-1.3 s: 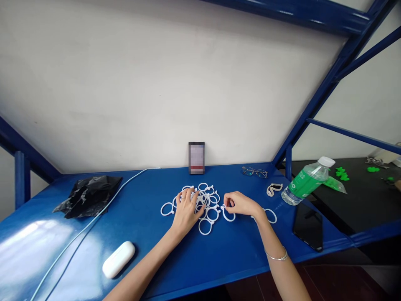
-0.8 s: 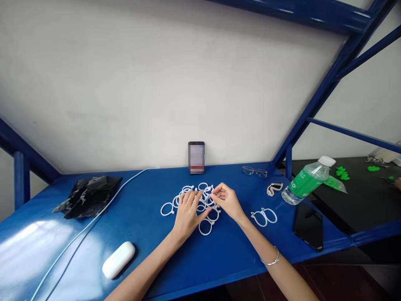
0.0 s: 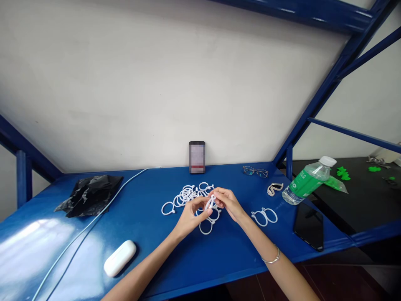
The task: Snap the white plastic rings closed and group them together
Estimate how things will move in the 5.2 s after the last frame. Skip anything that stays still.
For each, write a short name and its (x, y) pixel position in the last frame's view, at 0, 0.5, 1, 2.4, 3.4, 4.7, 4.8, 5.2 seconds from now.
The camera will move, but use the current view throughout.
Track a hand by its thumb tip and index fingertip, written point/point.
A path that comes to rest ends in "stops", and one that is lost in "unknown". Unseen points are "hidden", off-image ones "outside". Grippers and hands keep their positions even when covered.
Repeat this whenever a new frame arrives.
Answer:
white plastic snap ring: (260, 218) (260, 218) (260, 218) (234, 208) (209, 201) (209, 204) stops
left hand: (213, 209)/(214, 201) (211, 209)/(213, 199) (211, 209)/(213, 200) (200, 206)/(202, 192) (209, 207)/(207, 204) (213, 209)/(212, 202) stops
right hand: (213, 192)/(210, 198) (213, 191)/(210, 205) (213, 193)/(208, 202) (237, 201)/(234, 203) (209, 193)/(212, 197) (213, 195)/(208, 199) stops

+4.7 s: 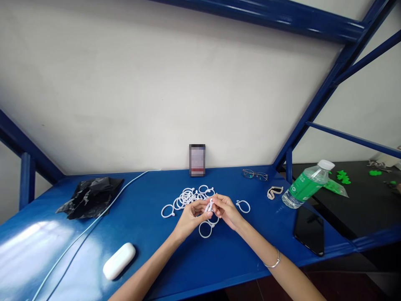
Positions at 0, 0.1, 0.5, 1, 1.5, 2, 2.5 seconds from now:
white plastic snap ring: (244, 207) (244, 207) (244, 207) (238, 206) (234, 205) (214, 202) (210, 206)
left hand: (212, 212)/(212, 205) (212, 214)/(211, 207) (212, 213)/(212, 207) (203, 206)/(204, 195) (200, 207)/(202, 195) (211, 212)/(212, 201) (211, 212)/(205, 215)
right hand: (212, 197)/(208, 202) (212, 198)/(208, 202) (212, 198)/(209, 204) (240, 199)/(232, 195) (239, 202)/(231, 199) (212, 199)/(213, 198) (214, 198)/(209, 199)

